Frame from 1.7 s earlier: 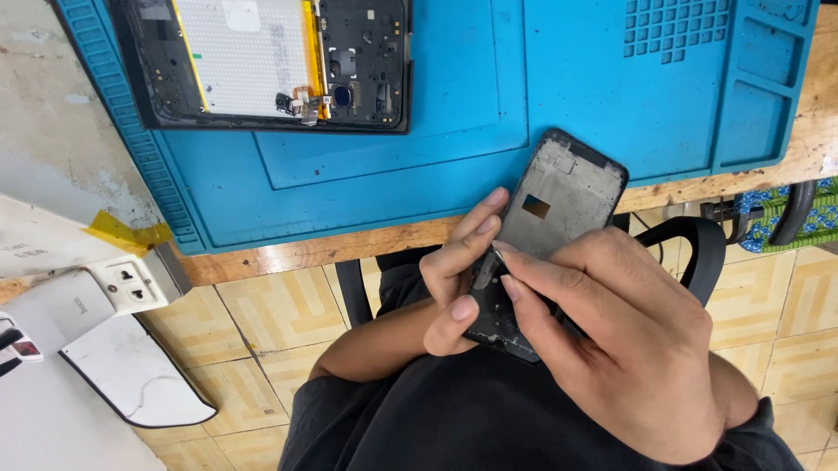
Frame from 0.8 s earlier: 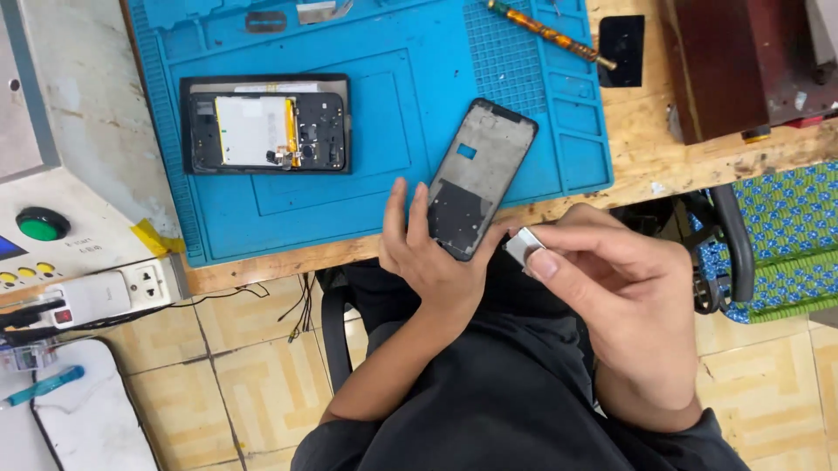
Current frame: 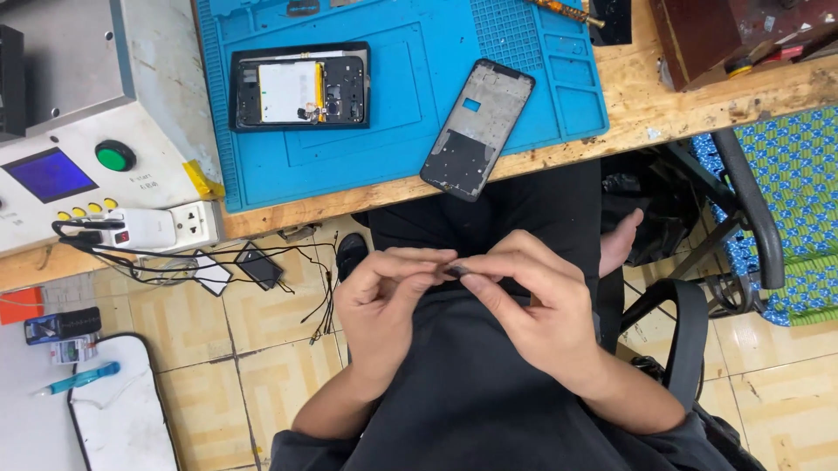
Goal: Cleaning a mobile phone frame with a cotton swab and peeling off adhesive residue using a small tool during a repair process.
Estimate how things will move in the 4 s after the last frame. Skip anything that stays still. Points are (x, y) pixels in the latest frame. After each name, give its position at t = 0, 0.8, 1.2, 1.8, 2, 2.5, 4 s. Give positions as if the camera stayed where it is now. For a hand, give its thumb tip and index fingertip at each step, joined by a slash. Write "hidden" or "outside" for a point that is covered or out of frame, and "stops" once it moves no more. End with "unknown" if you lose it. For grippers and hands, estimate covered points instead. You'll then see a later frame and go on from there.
small metal razor blade: (454, 271) (460, 112) (462, 46) (477, 47) (476, 49) (473, 53) (479, 56)
left hand: (429, 272)/(429, 271) (291, 299)/(276, 321) (404, 268)/(375, 246) (483, 174)/(407, 136) (485, 182)/(408, 130) (482, 177)/(405, 132) (486, 175)/(394, 122)
right hand: (467, 277)/(461, 262) (389, 202)/(388, 157) (469, 56)/(465, 42) (482, 52)/(483, 39) (481, 55)/(484, 42) (476, 61)/(480, 46) (481, 56)/(487, 52)

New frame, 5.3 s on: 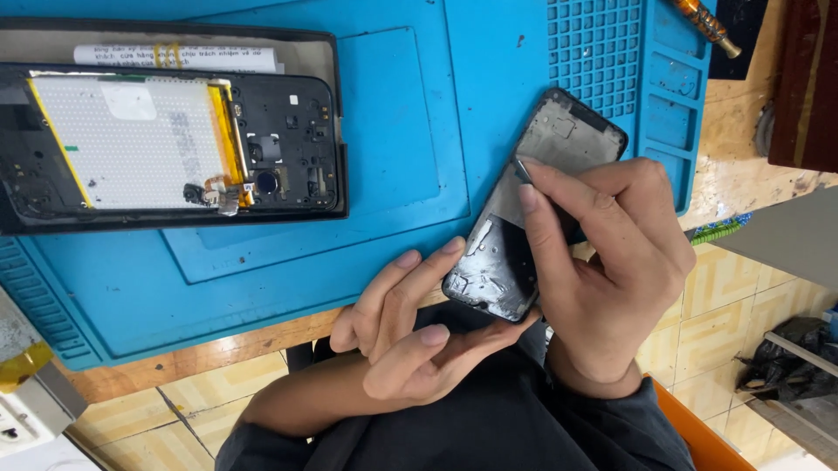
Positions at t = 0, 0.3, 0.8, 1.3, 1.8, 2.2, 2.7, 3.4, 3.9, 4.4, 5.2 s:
gray and black phone frame: (533, 207) (534, 207) (531, 209) (530, 209) (527, 208) (525, 208) (525, 208) (524, 208) (526, 175) stops
small metal razor blade: (522, 170) (509, 195) (487, 229) (476, 254) (459, 275) (455, 286) (449, 297) (423, 325) (543, 356) outside (459, 272)
left hand: (526, 323)/(438, 321) (521, 329)/(436, 326) (508, 338)/(431, 322) (497, 346)/(433, 320) (482, 318)/(406, 328) (471, 312)/(412, 325) (463, 308)/(415, 329) (423, 326)/(415, 321) (526, 328)/(435, 261) outside (450, 364)/(383, 410)
right hand: (530, 185)/(538, 165) (515, 206)/(522, 186) (493, 244)/(500, 223) (481, 265)/(486, 245) (469, 287)/(468, 267) (464, 296)/(463, 277) (460, 309)/(459, 291) (446, 334)/(429, 316) (554, 366)/(556, 346) outside (471, 273)/(469, 259)

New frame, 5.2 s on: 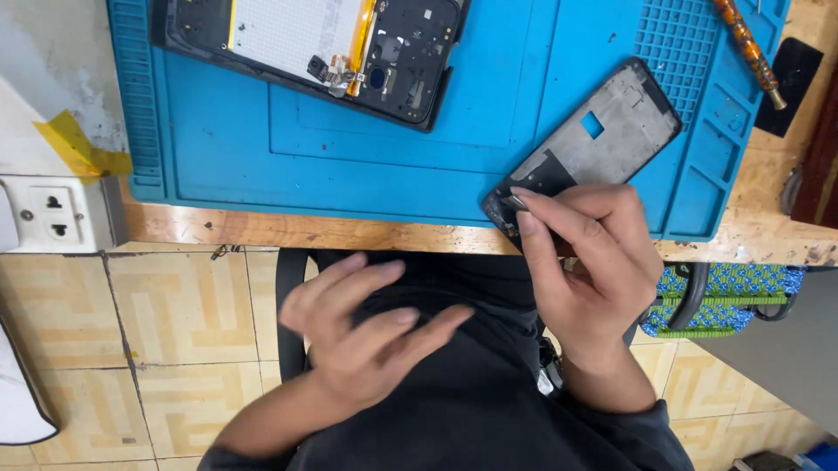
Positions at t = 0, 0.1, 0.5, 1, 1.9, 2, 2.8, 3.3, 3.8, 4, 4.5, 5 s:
small metal razor blade: (516, 201) (511, 197) (504, 196) (503, 194) (499, 199) (499, 197) (497, 194) (497, 197) (499, 198) (502, 198) (497, 204) (591, 174)
left hand: (468, 310)/(405, 318) (522, 274)/(459, 260) (517, 243)/(450, 227) (513, 230)/(447, 212) (516, 224)/(428, 196) (516, 224)/(430, 197) (520, 228)/(388, 185) (511, 225)/(389, 173) (510, 229)/(397, 178) (514, 233)/(399, 178) (513, 233)/(405, 181) (535, 229)/(449, 165)
right hand: (526, 207)/(530, 188) (520, 203)/(527, 185) (510, 200)/(516, 186) (507, 201)/(514, 187) (505, 211)/(511, 195) (505, 212)/(512, 193) (504, 206)/(509, 190) (503, 217)/(510, 194) (505, 215)/(511, 196) (509, 213)/(513, 197) (510, 218)/(505, 199) (587, 170)/(599, 164)

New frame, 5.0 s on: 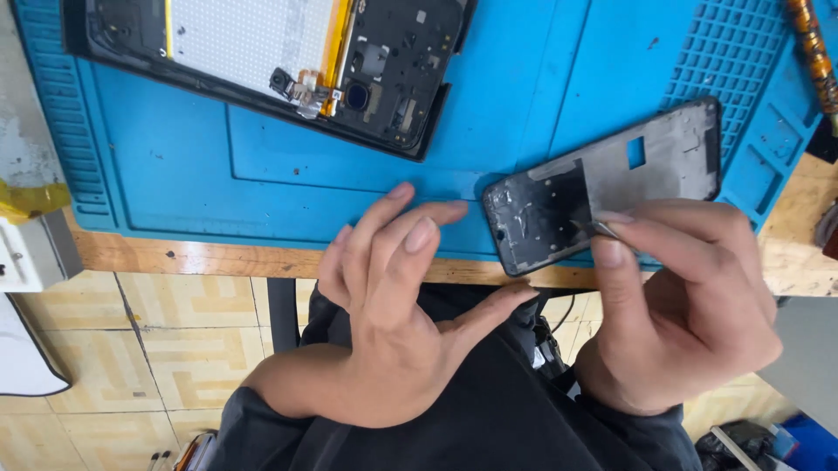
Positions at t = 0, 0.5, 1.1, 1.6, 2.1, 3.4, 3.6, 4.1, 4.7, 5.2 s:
gray and black phone frame: (602, 188) (595, 161) (590, 159) (592, 157) (595, 158) (601, 169) (602, 170) (601, 174) (611, 192) (607, 186)
small metal razor blade: (604, 229) (507, 194) (496, 202) (497, 208) (503, 206) (496, 208) (498, 213) (502, 231) (585, 269) (518, 255)
left hand: (533, 282)/(433, 231) (515, 262)/(392, 193) (507, 264)/(390, 194) (513, 260)/(381, 185) (516, 263)/(391, 187) (516, 267)/(399, 197) (513, 266)/(402, 196) (516, 267)/(402, 203) (529, 279)/(428, 218) (523, 272)/(434, 226)
right hand: (600, 226)/(614, 217) (519, 210)/(517, 185) (513, 209)/(507, 189) (516, 221)/(510, 196) (529, 213)/(515, 193) (519, 212)/(504, 195) (525, 215)/(504, 201) (530, 234)/(508, 217) (593, 269)/(600, 255) (538, 269)/(528, 243)

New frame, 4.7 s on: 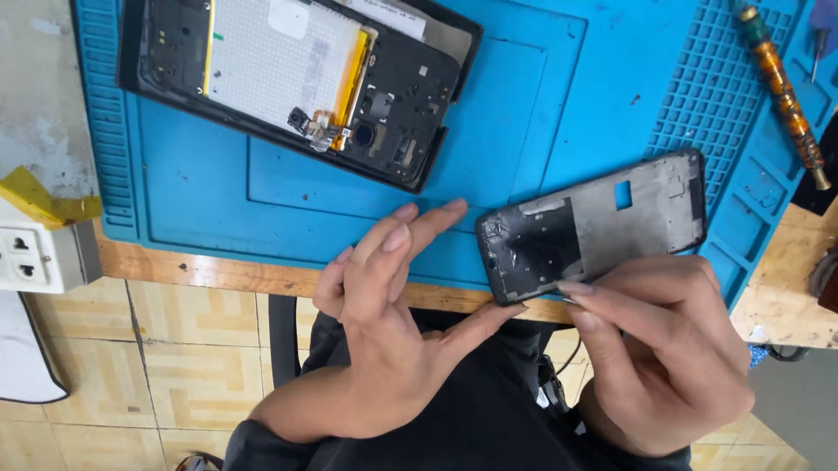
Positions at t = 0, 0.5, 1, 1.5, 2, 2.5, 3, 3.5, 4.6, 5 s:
small metal razor blade: (566, 298) (505, 282) (503, 278) (497, 294) (497, 306) (499, 319) (504, 326) (561, 309) (579, 324) (631, 367)
left hand: (513, 305)/(415, 242) (510, 299)/(423, 249) (510, 299)/(421, 250) (508, 301)/(419, 254) (506, 308)/(412, 252) (503, 317)/(413, 255) (504, 312)/(414, 251) (510, 315)/(487, 263) (517, 328)/(511, 333) (480, 306)/(481, 327)
right hand: (574, 299)/(580, 286) (524, 296)/(514, 270) (518, 289)/(511, 268) (512, 294)/(501, 282) (514, 306)/(502, 292) (524, 322)/(503, 304) (523, 322)/(499, 309) (576, 311)/(567, 294) (597, 333)/(580, 311) (657, 393)/(628, 343)

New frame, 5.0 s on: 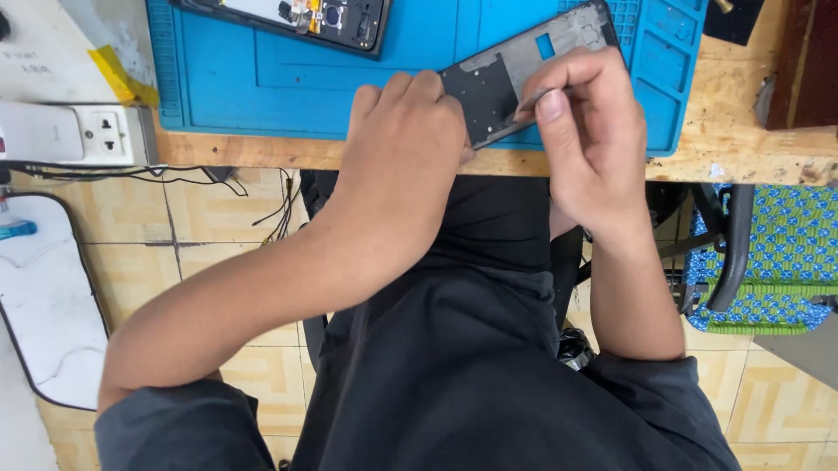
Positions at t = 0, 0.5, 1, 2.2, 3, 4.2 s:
gray and black phone frame: (521, 79) (521, 79) (521, 79) (528, 140) (520, 138) (521, 115)
small metal razor blade: (534, 99) (524, 108) hidden hidden (596, 81) (512, 21)
left hand: (444, 145)/(446, 159) (427, 143)/(448, 125) (212, 263)/(213, 284) (524, 248)/(502, 203) (510, 142)/(519, 136) (482, 122)/(503, 116)
right hand: (547, 98)/(536, 93) (531, 115)/(527, 115) (533, 152)/(628, 93) (528, 150)/(569, 173) (560, 76)/(568, 89) (513, 20)/(514, 15)

